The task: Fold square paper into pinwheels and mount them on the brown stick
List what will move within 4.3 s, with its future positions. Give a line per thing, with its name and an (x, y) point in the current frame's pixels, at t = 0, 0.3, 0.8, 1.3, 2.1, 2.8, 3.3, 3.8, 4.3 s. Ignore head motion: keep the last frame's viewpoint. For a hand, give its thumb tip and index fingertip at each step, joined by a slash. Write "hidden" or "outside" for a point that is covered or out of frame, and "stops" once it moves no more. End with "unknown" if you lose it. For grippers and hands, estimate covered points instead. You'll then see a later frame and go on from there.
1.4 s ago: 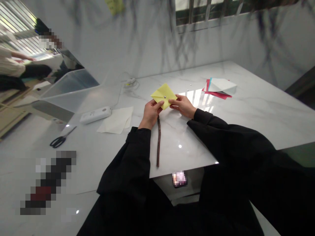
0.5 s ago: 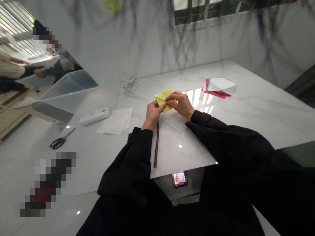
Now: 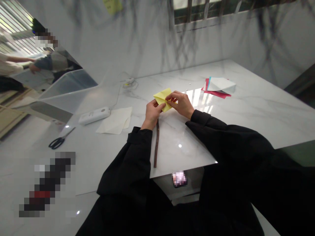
small metal pin: (166, 100) (165, 99) hidden hidden hidden (179, 97) hidden hidden hidden
left hand: (167, 104)/(165, 99) (167, 103)/(165, 98) (167, 100)/(164, 98) (167, 100)/(164, 98) (167, 101)/(164, 99) (156, 94)/(156, 99) (162, 100)/(156, 95) (165, 99)/(164, 99) (156, 94)/(159, 102)
right hand: (169, 101)/(166, 101) (167, 101)/(166, 101) (166, 101)/(167, 102) (166, 102)/(165, 102) (169, 102)/(164, 101) (182, 98)/(179, 97) (170, 93)/(169, 87) (173, 97)/(173, 86) (174, 99)/(169, 93)

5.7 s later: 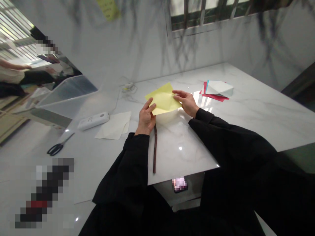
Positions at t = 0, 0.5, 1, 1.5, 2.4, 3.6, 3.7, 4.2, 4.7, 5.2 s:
yellow square paper: (163, 100) (163, 100) (217, 57) (213, 88) (219, 87) stops
white square paper: (114, 125) (114, 125) (114, 125) (114, 125) (106, 127) (150, 104) (154, 108) (160, 109) (163, 105) (170, 99)
left hand: (157, 104)/(154, 98) (156, 105)/(153, 98) (149, 103)/(149, 100) (159, 110)/(161, 109) (129, 124)/(127, 118) (140, 103)/(139, 105) (147, 107)/(145, 108) (147, 106)/(145, 105) (153, 109)/(150, 104) (149, 109)/(146, 104)
right hand: (172, 96)/(172, 92) (171, 99)/(172, 91) (218, 72)/(217, 59) (207, 92)/(212, 86) (172, 110)/(171, 115) (174, 105)/(172, 110) (175, 104)/(172, 107) (172, 103)/(176, 108) (174, 99)/(178, 106) (182, 94)/(184, 99)

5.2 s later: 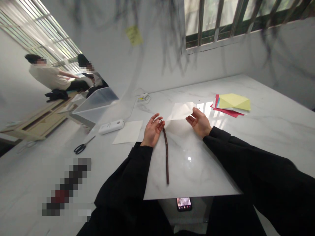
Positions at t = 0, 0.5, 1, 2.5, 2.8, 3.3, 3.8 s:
white square paper: (180, 112) (173, 115) (173, 113) (172, 121) (174, 122) (173, 122) (173, 125)
left hand: (160, 119)/(158, 114) (160, 118)/(165, 116) (152, 114)/(159, 112) (168, 124)/(168, 118) (170, 126)/(169, 119) stops
right hand: (192, 107)/(194, 111) (185, 112)/(189, 117) (183, 114)/(188, 117) (185, 113)/(183, 120) (180, 120)/(183, 119) (187, 110)/(184, 116) (182, 115)/(181, 121)

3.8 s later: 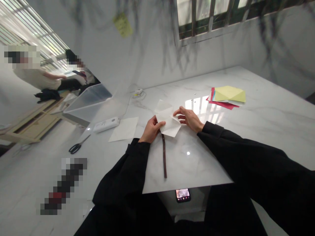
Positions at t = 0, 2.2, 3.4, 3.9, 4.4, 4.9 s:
white square paper: (168, 119) (174, 117) (164, 117) (161, 115) (161, 115) (166, 117)
right hand: (177, 110)/(176, 116) (172, 124)/(174, 123) (171, 122)/(177, 128) (171, 124)/(173, 127) stops

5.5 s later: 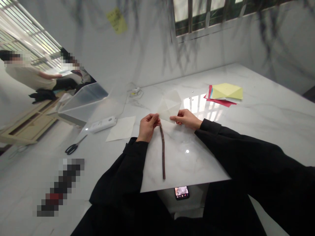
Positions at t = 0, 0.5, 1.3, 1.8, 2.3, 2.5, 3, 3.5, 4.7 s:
white square paper: (169, 109) (169, 109) (168, 115) (168, 119) (166, 120) (167, 121) (168, 118) stops
left hand: (159, 114)/(157, 119) (164, 117)/(162, 118) (167, 118)/(165, 114) (167, 120)/(162, 113) (167, 120)/(163, 113) (168, 121)/(164, 113) (168, 120)/(167, 115) (168, 120)/(167, 115) (167, 117)/(167, 119)
right hand: (168, 119)/(174, 120) (168, 119)/(172, 120) (170, 113)/(171, 115) (172, 111)/(179, 113) (171, 115)/(172, 111) (169, 118)/(170, 119) (170, 114)/(171, 117) (169, 119)/(170, 120) (169, 117)/(169, 119)

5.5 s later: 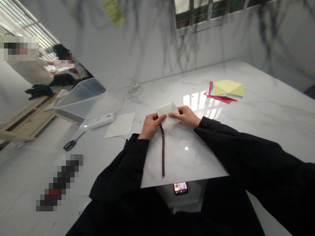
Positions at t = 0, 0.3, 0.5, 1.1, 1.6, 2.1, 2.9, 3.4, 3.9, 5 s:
small metal pin: hidden hidden hidden hidden hidden hidden (193, 96) (189, 97) (175, 107) (167, 117)
left hand: (167, 115)/(167, 115) (167, 115)/(167, 115) (168, 115)/(167, 115) (168, 116)/(168, 116) (170, 117)/(168, 117) (166, 115)/(165, 116) (163, 111)/(163, 114) (163, 112)/(164, 113) (163, 113)/(164, 114) (166, 115)/(167, 115)
right hand: (168, 114)/(169, 117) (168, 115)/(169, 116) (168, 115)/(169, 117) (171, 108)/(172, 114) (172, 106)/(174, 111) (175, 104)/(178, 109) (195, 95)/(196, 95) (189, 97)/(191, 98) (174, 106)/(177, 106) (166, 117)/(168, 117)

